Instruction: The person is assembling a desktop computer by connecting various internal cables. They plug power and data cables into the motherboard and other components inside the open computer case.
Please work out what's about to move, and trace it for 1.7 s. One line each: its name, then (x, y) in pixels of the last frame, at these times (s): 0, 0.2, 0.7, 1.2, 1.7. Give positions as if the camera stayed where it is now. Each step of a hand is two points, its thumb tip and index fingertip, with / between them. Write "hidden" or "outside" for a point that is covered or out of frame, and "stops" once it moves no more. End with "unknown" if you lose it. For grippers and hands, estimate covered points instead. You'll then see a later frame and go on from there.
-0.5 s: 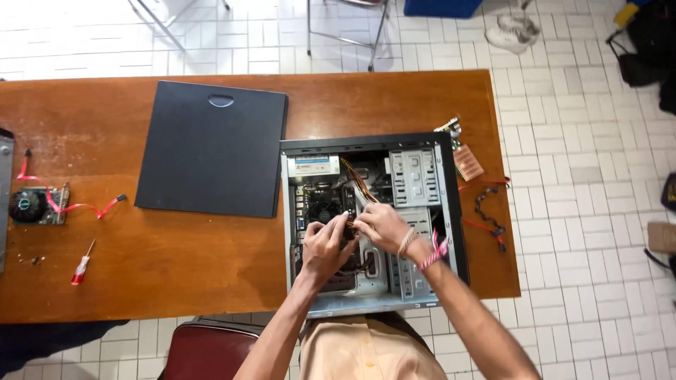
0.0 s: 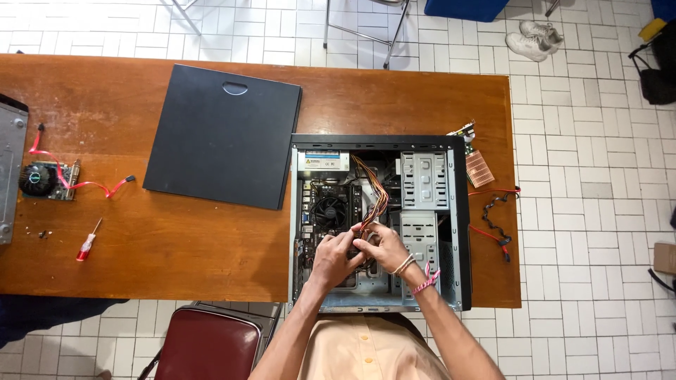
left hand: (367, 249)/(361, 228) (357, 241)/(349, 211) (304, 223)/(271, 201) (303, 224)/(277, 205) (301, 223)/(279, 206)
right hand: (357, 243)/(356, 227) (358, 233)/(357, 227) (360, 226)/(363, 226) (363, 217)/(363, 220) (360, 219)/(359, 226)

